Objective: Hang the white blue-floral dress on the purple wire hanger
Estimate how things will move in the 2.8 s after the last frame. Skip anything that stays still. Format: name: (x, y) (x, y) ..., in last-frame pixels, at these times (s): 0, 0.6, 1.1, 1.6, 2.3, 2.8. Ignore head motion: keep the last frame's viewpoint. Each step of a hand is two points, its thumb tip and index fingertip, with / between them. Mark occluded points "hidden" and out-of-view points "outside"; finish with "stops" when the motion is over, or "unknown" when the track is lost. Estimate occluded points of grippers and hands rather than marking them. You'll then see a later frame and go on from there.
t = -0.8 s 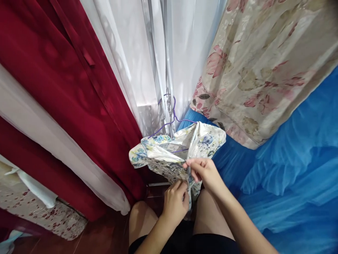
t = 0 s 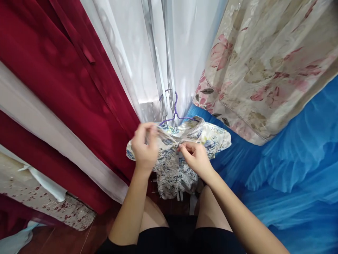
white blue-floral dress: (178, 155) (193, 164) (190, 195) (187, 175) (183, 157) (184, 167)
left hand: (153, 127)/(154, 126) (166, 162)/(167, 163) (193, 171)/(195, 170) (149, 171)/(149, 169) (142, 134)/(144, 131) (136, 138)/(136, 137)
right hand: (180, 147)/(179, 154) (210, 168)/(209, 176) (194, 168)/(182, 177) (202, 151)/(200, 149) (215, 137)/(214, 125) (200, 130)/(191, 140)

